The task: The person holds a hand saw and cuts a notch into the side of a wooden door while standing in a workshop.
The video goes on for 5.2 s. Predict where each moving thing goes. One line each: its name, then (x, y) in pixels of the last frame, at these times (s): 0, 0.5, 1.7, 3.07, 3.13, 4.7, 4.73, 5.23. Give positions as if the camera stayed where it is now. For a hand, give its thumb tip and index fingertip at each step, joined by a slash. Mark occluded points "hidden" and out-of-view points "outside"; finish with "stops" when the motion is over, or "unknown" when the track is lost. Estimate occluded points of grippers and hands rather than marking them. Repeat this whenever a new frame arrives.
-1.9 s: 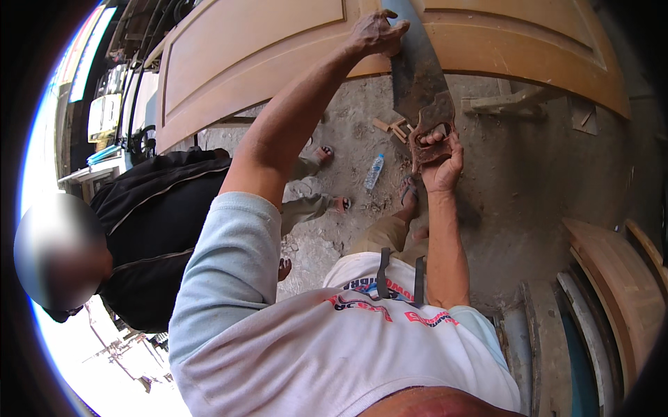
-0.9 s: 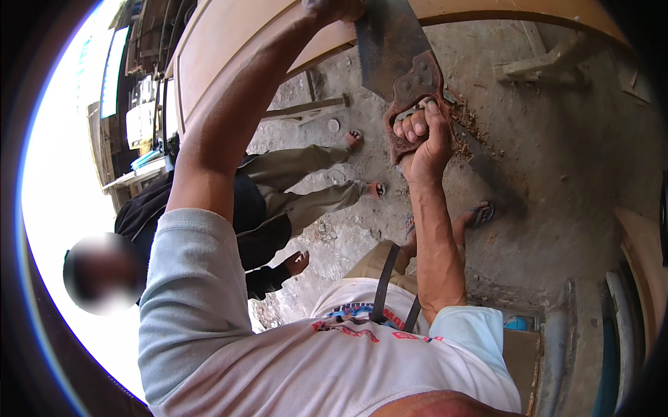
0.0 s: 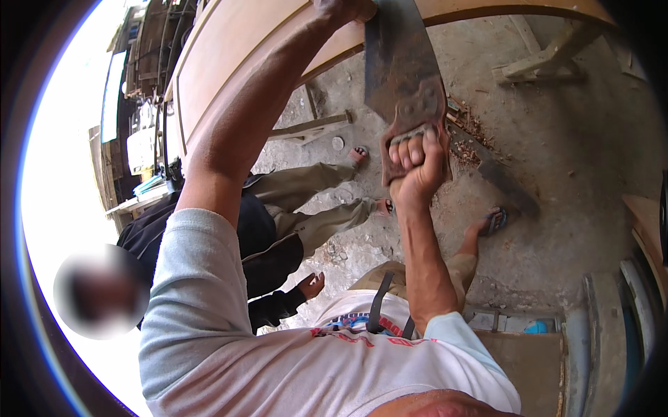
hand saw with brown wooden handle: (403, 71) (402, 62) (407, 90) (414, 99) (414, 91) outside stops
right hand: (435, 131)/(428, 142) (426, 128)/(420, 137) (437, 159)/(433, 165) (465, 168)/(456, 174) (459, 161)/(454, 173) (523, 61)/(498, 48) (519, 52)/(492, 39) (216, 71)/(230, 76)

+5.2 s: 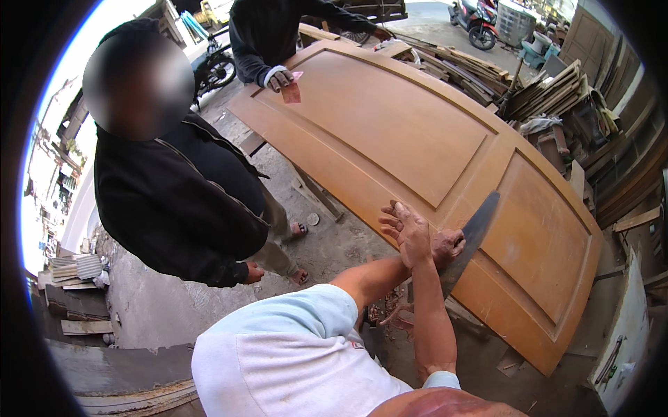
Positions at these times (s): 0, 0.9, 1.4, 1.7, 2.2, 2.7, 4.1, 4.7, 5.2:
pink banknote: (291, 91) (291, 91) (291, 91) (291, 91) (291, 91) (323, 118) hidden hidden hidden
left hand: (463, 241)/(460, 241) (460, 247)/(458, 245) (461, 252)/(459, 250) (461, 253)/(458, 253) (465, 268)/(467, 255) (470, 265)/(471, 253) (452, 243)/(445, 240) (450, 247)/(443, 241) (448, 246)/(441, 240)
right hand: (398, 206)/(388, 203) (370, 166)/(367, 173) (370, 162)/(367, 169) (370, 158)/(368, 166) (346, 116)/(364, 105) (325, 131)/(332, 115) (433, 404)/(434, 401) (419, 405)/(422, 401) (418, 409)/(420, 405)

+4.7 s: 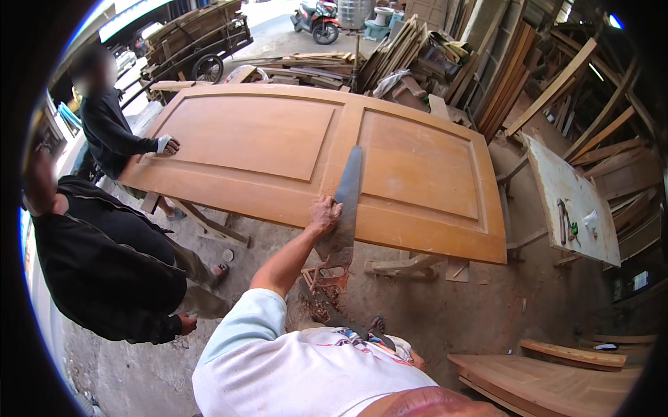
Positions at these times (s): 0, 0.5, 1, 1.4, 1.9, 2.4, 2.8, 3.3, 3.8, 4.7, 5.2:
hand saw with brown wooden handle: (343, 221) (343, 221) (343, 221) (343, 221) (343, 221) (343, 221) (343, 221) (343, 221) (343, 221) (337, 239) (321, 276)
left hand: (341, 205)/(334, 204) (339, 205)/(332, 204) (343, 205)/(335, 202) (343, 206)/(334, 203) (344, 204)/(335, 201) (351, 210)/(344, 204) (350, 207)/(342, 201) (340, 201)/(337, 198) (342, 201)/(342, 197) (331, 198)/(337, 190) (354, 200)/(345, 200)
right hand: (411, 352)/(411, 347) (412, 355)/(411, 351) (406, 367)/(405, 363) (402, 362)/(402, 361) (407, 357)/(408, 356) (399, 356)/(399, 354) (395, 372)/(393, 370) (377, 389)/(376, 388) (375, 398)/(378, 394) (337, 267)/(334, 265) (308, 323)/(303, 327)

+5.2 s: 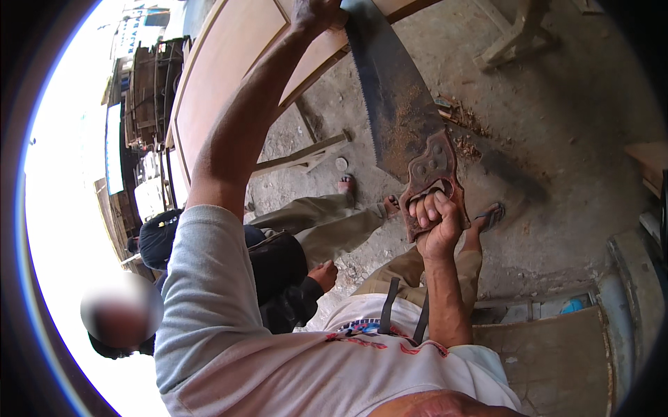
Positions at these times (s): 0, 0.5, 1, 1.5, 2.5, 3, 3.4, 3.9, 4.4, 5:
hand saw with brown wooden handle: (397, 104) (375, 111) (373, 100) (370, 96) (364, 53) (369, 51) (367, 39) (369, 35) (363, 34) (382, 112)
left hand: outside outside outside outside outside outside outside outside/(333, 11) (332, 10)/(314, 12) (325, 17)/(319, 15)
right hand: (440, 194)/(435, 206) (412, 198)/(410, 212) (403, 193)/(402, 209) (399, 188)/(397, 193) (384, 104)/(388, 124) (387, 96)/(390, 106) (386, 96)/(386, 106) (387, 94)/(391, 102) (388, 93)/(388, 99) (416, 183)/(419, 188)

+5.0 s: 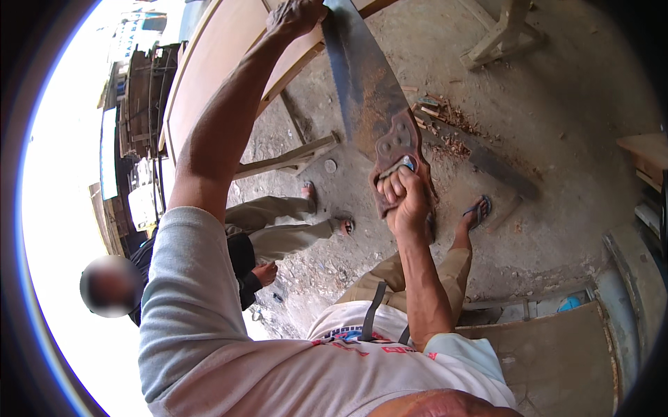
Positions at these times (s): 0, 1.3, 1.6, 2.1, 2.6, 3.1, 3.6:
hand saw with brown wooden handle: (367, 94) (342, 41) (349, 37) (369, 69) (357, 62) (359, 57) (326, 22)
left hand: (321, 12)/(315, 10) (316, 6)/(307, 16) outside/(316, 14) (329, 9)/(326, 1) (333, 11)/(330, 8) (344, 7)/(331, 2) (335, 98)/(324, 83)
right hand: (403, 169)/(406, 174) (358, 83)/(368, 95) (359, 77)/(364, 81) (382, 127)/(382, 141) (373, 129)/(376, 137) (370, 121)/(374, 135) (386, 124)/(399, 105)

